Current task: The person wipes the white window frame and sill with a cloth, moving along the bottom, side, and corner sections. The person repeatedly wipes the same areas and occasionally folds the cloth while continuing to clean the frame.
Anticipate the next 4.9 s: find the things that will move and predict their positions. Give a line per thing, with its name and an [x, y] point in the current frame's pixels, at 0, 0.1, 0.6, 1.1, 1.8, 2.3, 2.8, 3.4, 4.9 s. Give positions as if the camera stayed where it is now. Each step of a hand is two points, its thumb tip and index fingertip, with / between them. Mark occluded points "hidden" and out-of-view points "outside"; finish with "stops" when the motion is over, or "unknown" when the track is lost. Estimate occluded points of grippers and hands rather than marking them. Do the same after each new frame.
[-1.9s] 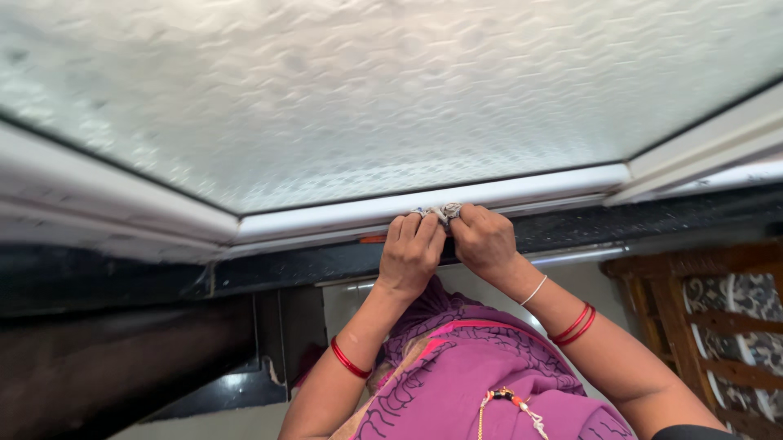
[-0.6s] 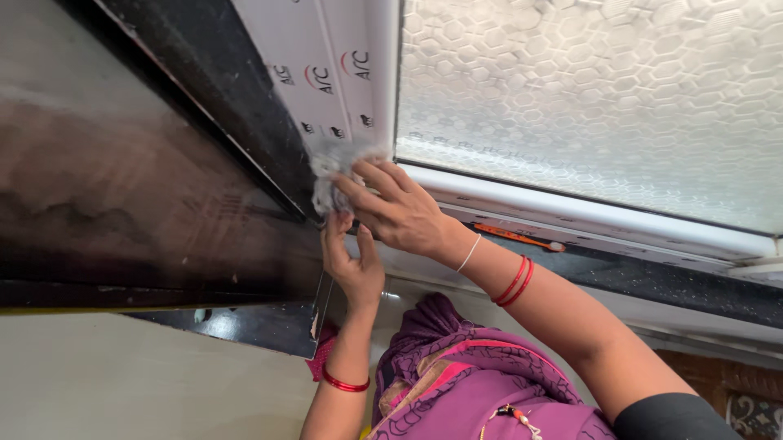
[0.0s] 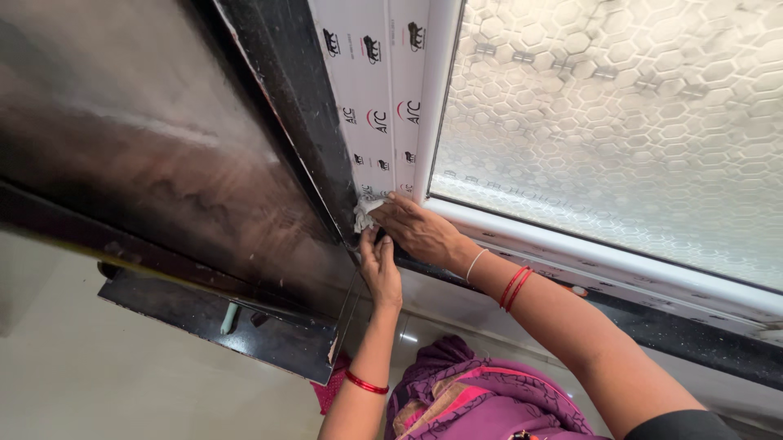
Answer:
white cleaning cloth: [367, 213] [367, 213] [356, 146] [372, 221] [375, 221] [471, 242] [542, 255] [493, 243] [690, 292]
left hand: [385, 240]/[373, 226] [384, 237]/[374, 223] [366, 203]/[361, 178] [369, 244]/[369, 230] [382, 232]/[383, 226] [486, 257]/[476, 247] [560, 284]/[540, 260] [497, 260]/[490, 247] [688, 308]/[673, 284]
right hand: [400, 239]/[381, 217] [403, 232]/[377, 213] [377, 190]/[360, 159] [401, 246]/[391, 232] [401, 252]/[391, 230] [498, 272]/[487, 251] [563, 282]/[546, 261] [515, 278]/[505, 254] [676, 303]/[686, 303]

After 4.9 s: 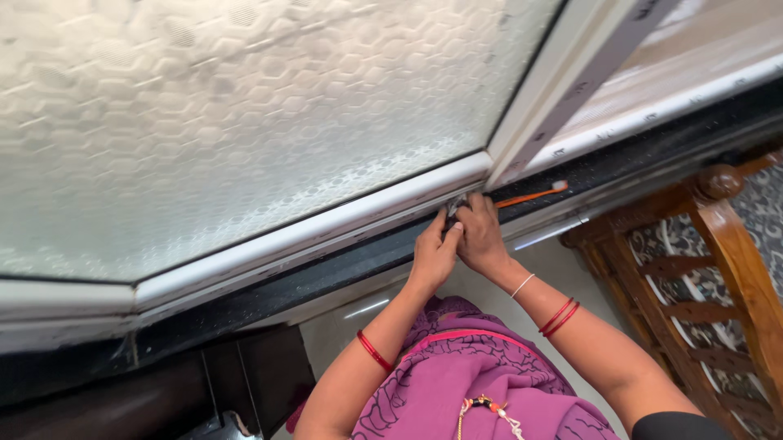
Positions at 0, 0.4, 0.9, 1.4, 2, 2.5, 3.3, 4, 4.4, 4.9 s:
white cleaning cloth: [456, 207] [378, 230] [406, 181] [423, 163] [215, 256] [168, 278] [180, 279] [182, 283] [100, 300] hidden
left hand: [459, 224]/[446, 204] [382, 246]/[371, 229] [420, 257]/[396, 219] [402, 245]/[360, 207] [266, 286]/[206, 280] [215, 283]/[155, 276] [228, 296]/[169, 276] [182, 314]/[134, 284] [118, 353]/[57, 323] outside
right hand: [451, 223]/[458, 219] [383, 247]/[384, 244] [417, 208]/[413, 203] [390, 224]/[394, 173] [259, 287]/[211, 271] [234, 287]/[190, 282] [238, 294]/[202, 292] [221, 284]/[180, 280] [151, 308]/[119, 303] outside

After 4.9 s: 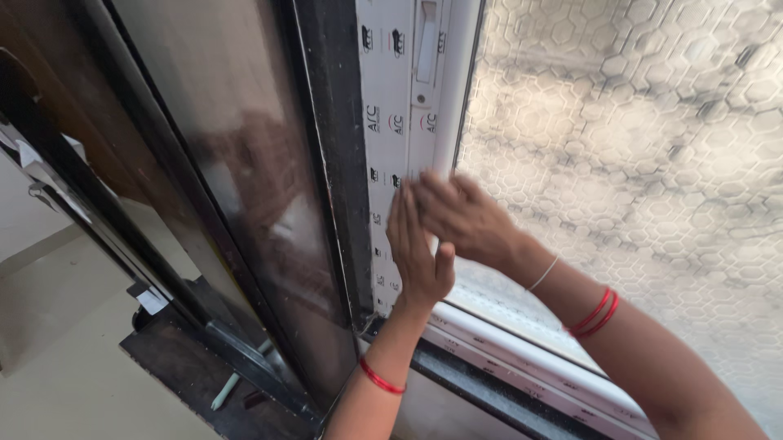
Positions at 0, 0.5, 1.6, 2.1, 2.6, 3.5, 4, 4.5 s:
white cleaning cloth: hidden hidden hidden hidden [577, 366] hidden hidden [639, 370]
frosted sliding window panel with latch: [624, 183] [602, 138] [616, 146] [720, 224] outside outside outside outside
left hand: [444, 248]/[411, 189] [445, 149]/[410, 101] [429, 129]/[391, 87] [493, 273]/[474, 234] [551, 332]/[544, 292] outside outside [697, 392]/[626, 307]
right hand: [428, 220]/[415, 200] [424, 125]/[426, 105] [412, 119]/[423, 99] [491, 272]/[479, 244] [539, 311]/[543, 289] outside outside [615, 344]/[619, 321]

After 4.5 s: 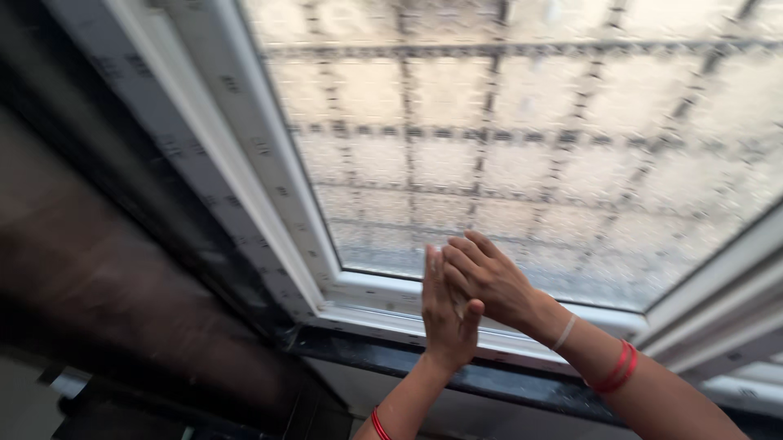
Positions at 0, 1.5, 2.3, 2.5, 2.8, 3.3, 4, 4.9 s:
white cleaning cloth: [456, 299] [387, 268] [289, 324] [293, 314] [299, 307] [299, 304] [321, 293] [578, 296]
frosted sliding window panel: [502, 147] [502, 147] [502, 147] [502, 147] [459, 170] [442, 160] [457, 161] outside
left hand: [478, 305]/[438, 250] [399, 275]/[352, 243] [303, 269]/[280, 248] [294, 258]/[279, 239] [314, 259]/[283, 238] [316, 258]/[281, 235] [340, 252]/[309, 223] [696, 305]/[698, 275]
right hand: [445, 283]/[442, 262] [385, 256]/[373, 240] [305, 266]/[306, 254] [291, 255]/[282, 240] [291, 240]/[284, 234] [281, 240]/[277, 228] [325, 226]/[307, 215] [668, 243]/[687, 237]

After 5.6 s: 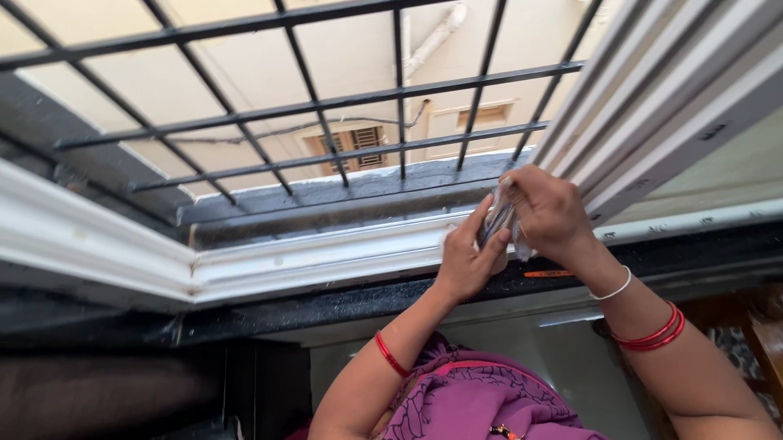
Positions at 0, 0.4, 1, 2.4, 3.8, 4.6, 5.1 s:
white cleaning cloth: [502, 224] [404, 259] [305, 314] outside outside [250, 436] [267, 394]
left hand: [509, 235]/[491, 197] [375, 258]/[381, 257] [278, 332]/[283, 303] outside outside outside [230, 413]/[221, 415]
right hand: [506, 184]/[508, 184] [417, 211]/[405, 211] [319, 320]/[314, 320] outside outside [257, 405]/[245, 396] [277, 365]/[272, 357]

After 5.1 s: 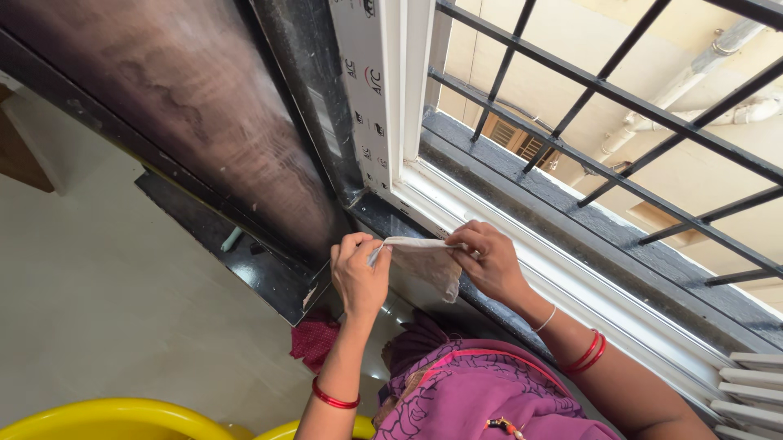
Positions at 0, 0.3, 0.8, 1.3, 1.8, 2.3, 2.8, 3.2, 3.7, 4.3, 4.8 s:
white cleaning cloth: [423, 262] [417, 256] [397, 199] [384, 125] [403, 168] [406, 187] [425, 203] [412, 192] [451, 228] [418, 194] [448, 219]
left hand: [387, 248]/[380, 243] [381, 239]/[375, 243] [373, 211]/[372, 204] [364, 178]/[347, 153] [389, 199]/[374, 178] [392, 206]/[382, 192] [405, 235]/[392, 215] [395, 227]/[383, 209] [443, 272]/[427, 234] [400, 219]/[386, 202] [436, 246]/[421, 224]
right hand: [449, 249]/[450, 241] [440, 244]/[437, 235] [405, 224]/[403, 197] [387, 152]/[370, 122] [405, 199]/[389, 170] [390, 218]/[385, 191] [408, 241]/[395, 209] [398, 231]/[385, 203] [444, 268]/[428, 234] [398, 228]/[389, 200] [425, 251]/[418, 220]

